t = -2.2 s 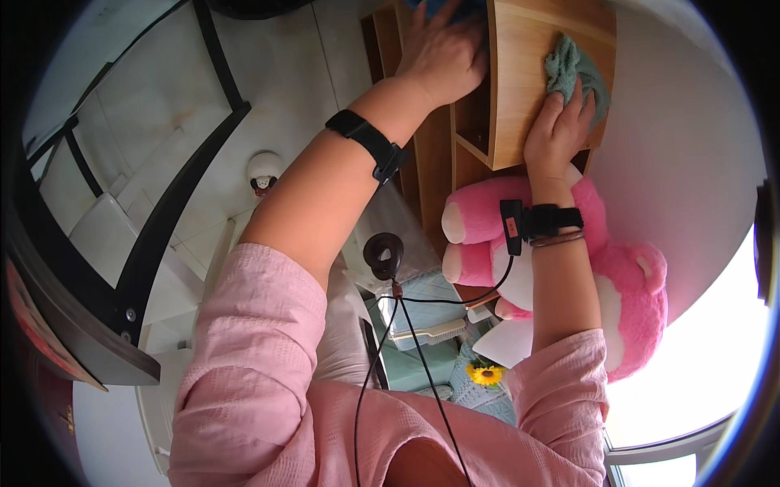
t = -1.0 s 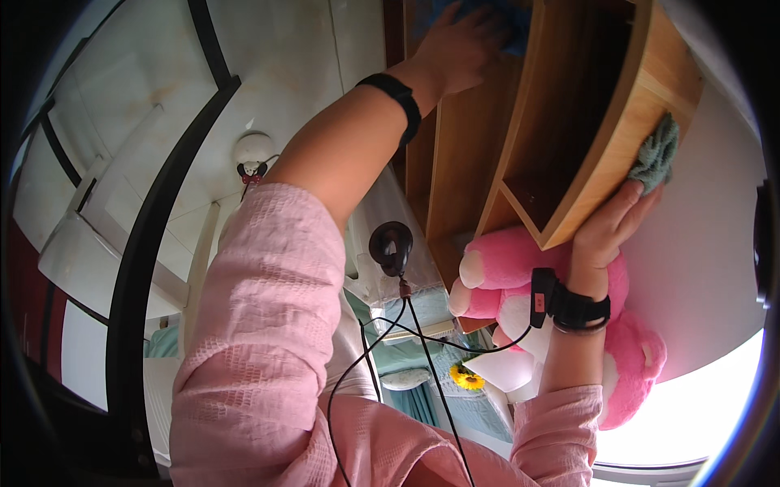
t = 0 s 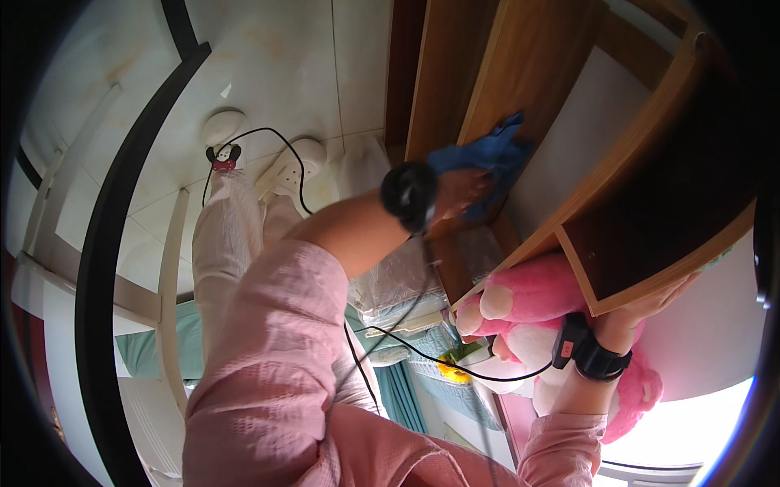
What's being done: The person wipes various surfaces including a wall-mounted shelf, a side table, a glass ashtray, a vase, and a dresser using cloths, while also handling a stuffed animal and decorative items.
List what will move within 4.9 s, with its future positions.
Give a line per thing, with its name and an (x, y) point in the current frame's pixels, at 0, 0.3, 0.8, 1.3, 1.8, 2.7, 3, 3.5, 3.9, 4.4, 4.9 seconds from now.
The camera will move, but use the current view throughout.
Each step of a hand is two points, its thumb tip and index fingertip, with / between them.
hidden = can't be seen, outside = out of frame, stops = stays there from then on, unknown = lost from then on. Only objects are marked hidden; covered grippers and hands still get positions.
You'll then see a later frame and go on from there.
blue cloth: (485, 161) (527, 50) (470, 184) (477, 120) outside (485, 21) (467, 130) (450, 163) (379, 54) (423, 34) (449, 8)
left hand: (465, 199)/(490, 193) (527, 113)/(557, 98) (448, 210)/(465, 205) (456, 178)/(469, 172) (488, 1)/outside (475, 89)/(494, 71) (461, 141)/(477, 131) (421, 186)/(423, 185) (374, 50)/(379, 40) (410, 80)/(418, 73) (445, 6)/outside
right hand: (648, 276)/(689, 276) (650, 290)/(689, 291) (650, 296)/(687, 295) (652, 298)/(688, 294) (642, 318)/(674, 313) (643, 335)/(672, 327) (639, 343)/(667, 334) (634, 344)/(662, 335) (624, 346)/(652, 339) stops

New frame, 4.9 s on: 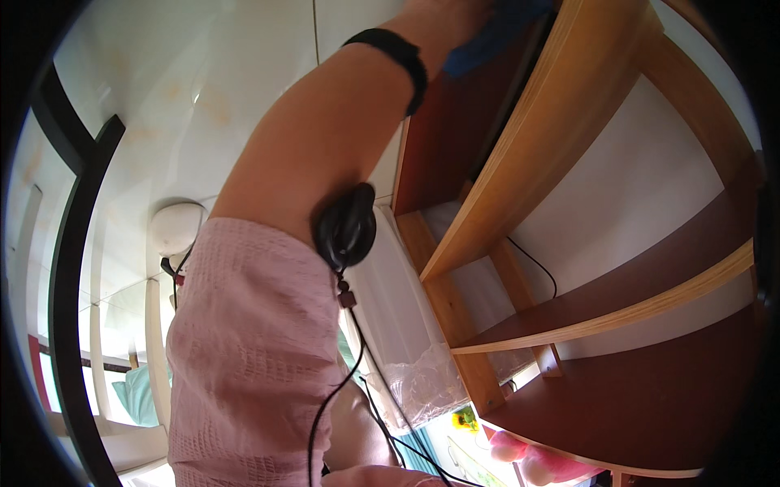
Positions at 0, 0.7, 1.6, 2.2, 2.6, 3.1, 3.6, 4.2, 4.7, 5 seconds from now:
blue cloth: (494, 34) (451, 84) (516, 40) (369, 234) (302, 331) (319, 451) outside hidden hidden hidden
green cloth: hidden hidden hidden hidden hidden (644, 486) outside (562, 486) (564, 472) outside
left hand: (489, 32)/(505, 6) (438, 101)/(465, 83) (528, 135)/(562, 103) (390, 294)/(388, 286) (326, 333)/(309, 325) (340, 461)/(305, 438) unknown
right hand: (637, 454)/(658, 444) (638, 456)/(658, 446) (659, 451)/(680, 438) (699, 429)/(717, 405) (710, 406)/(727, 394) (634, 485)/(646, 469) outside (573, 486)/(585, 475) (578, 474)/(596, 451) (574, 484)/(578, 477)

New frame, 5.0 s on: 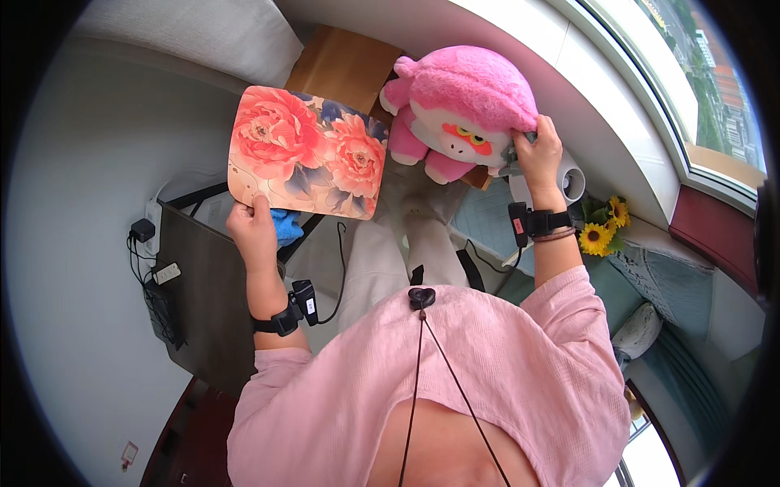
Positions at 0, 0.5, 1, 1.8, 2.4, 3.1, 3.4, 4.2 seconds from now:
blue cloth: (285, 226) (348, 195) (397, 165) (389, 187) (331, 196) (328, 193) (393, 205) (486, 224)
green cloth: (512, 158) hidden hidden hidden (400, 43) (429, 175) (525, 298) (520, 229)
pink plush toy: (461, 110) (502, 243) (523, 268) (480, 222) (330, 36) (339, 42) stops
floral mat: (307, 151) (371, 134) (432, 137) (441, 129) stops
left hand: (256, 193)/(261, 196) (350, 163)/(351, 160) (397, 142)/(395, 147) (389, 174)/(376, 176) (335, 197)/(331, 192) (331, 173)/(328, 172) (391, 202)/(384, 197) (485, 218)/(479, 214)
right hand: (514, 130)/(527, 124) (574, 308)/(583, 299) (566, 345)/(575, 333) (551, 297)/(560, 281) (394, 21)/(402, 9) (454, 158)/(459, 137) (521, 299)/(522, 285) (522, 257)/(521, 253)

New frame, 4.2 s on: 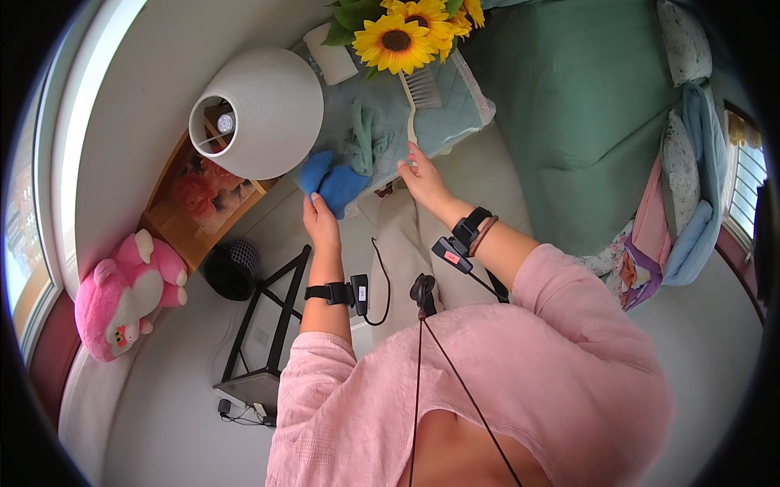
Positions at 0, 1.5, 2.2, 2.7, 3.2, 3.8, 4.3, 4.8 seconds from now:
blue cloth: (331, 184) (329, 201) (367, 177) (362, 176) (363, 181) (360, 187) (320, 264) (223, 209)
green cloth: (364, 138) (358, 200) (390, 140) (361, 119) (373, 130) (400, 120) (431, 94) (416, 95)
cream-handled brush: (416, 102) (385, 154) (325, 166) (332, 166) (333, 165) (338, 173) (286, 250) (199, 208)
left hand: (314, 192)/(318, 185) (338, 226)/(328, 209) (344, 176)/(343, 165) (345, 163)/(323, 164) (349, 164)/(326, 163) (347, 178)/(328, 174) (304, 257)/(286, 256) (199, 206)/(193, 218)
right hand: (403, 159)/(410, 146) (429, 171)/(421, 159) (395, 158)/(396, 138) (369, 127)/(361, 120) (392, 152)/(383, 144) (422, 138)/(419, 128) (445, 112)/(445, 98) (430, 114)/(428, 100)

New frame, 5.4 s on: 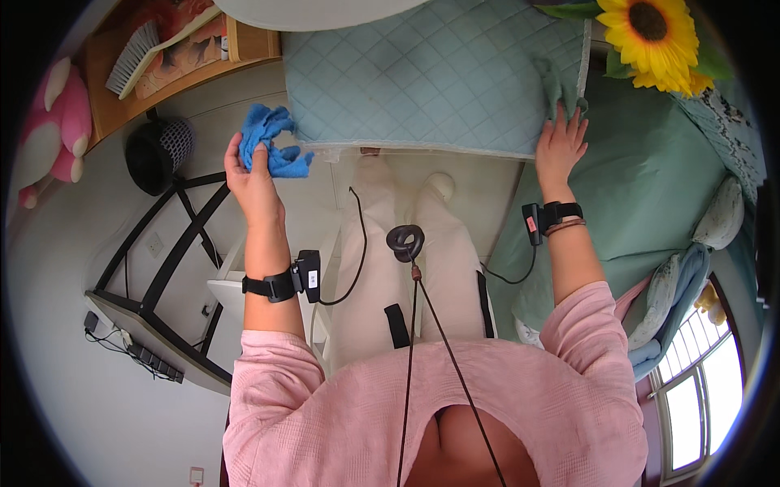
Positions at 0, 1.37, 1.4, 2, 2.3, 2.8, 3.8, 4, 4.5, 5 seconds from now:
blue cloth: (271, 141) (343, 22) (343, 21) (341, 14) (347, 15) (343, 15) (338, 30) (332, 49) stops
green cloth: (562, 90) (526, 91) (494, 80) (416, 35) (552, 41) (520, 93) (469, 74) (489, 80) stops
white paper roll: outside outside outside outside outside outside outside outside outside (421, 54)
left hand: (264, 144)/(245, 129) (337, 64)/(317, 28) unknown
right hand: (537, 124)/(545, 104) (480, 89)/(485, 67) (450, 92)/(453, 69) (406, 77)/(402, 50) (523, 58)/(528, 38) (523, 118)/(525, 99) (476, 99)/(476, 78) (493, 101)/(497, 83) (490, 91)/(497, 82) (485, 96)/(494, 86)

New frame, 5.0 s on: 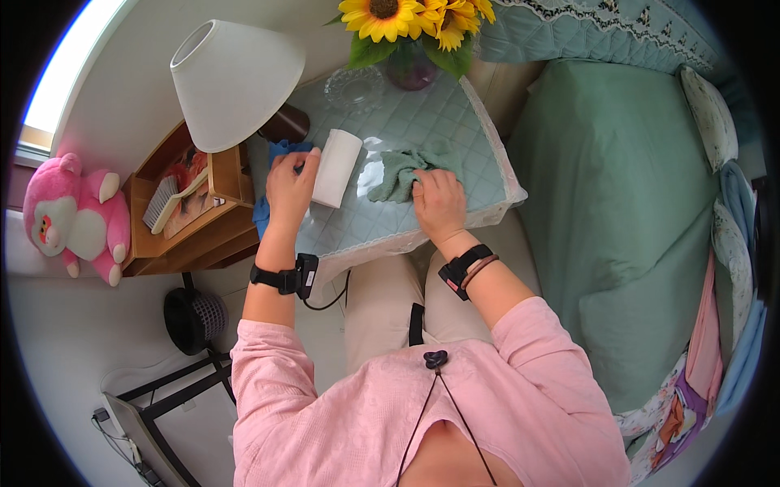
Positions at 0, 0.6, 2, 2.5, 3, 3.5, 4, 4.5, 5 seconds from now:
green cloth: (411, 172) (410, 167) (378, 254) (397, 268) (444, 227) (432, 258) (425, 286) (432, 291) (444, 301)
glass ashtray: (355, 89) (347, 92) hidden hidden (427, 287) (432, 295) (424, 302) (429, 300) (417, 299)
left hand: (321, 155)/(310, 153) (349, 105)/(340, 99) (400, 286)/(396, 246) (418, 307)/(415, 282) (431, 310)/(449, 293) (447, 355)/(403, 248) (431, 329)/(398, 254) (433, 319)/(392, 263) (424, 316)/(381, 267)
right hand: (416, 187)/(418, 174) (410, 190)/(413, 173) (375, 302)/(371, 274) (415, 289)/(393, 250) (478, 248)/(417, 236) (503, 273)/(418, 243) (495, 288)/(410, 260) (493, 285)/(429, 258) (486, 287)/(435, 251)

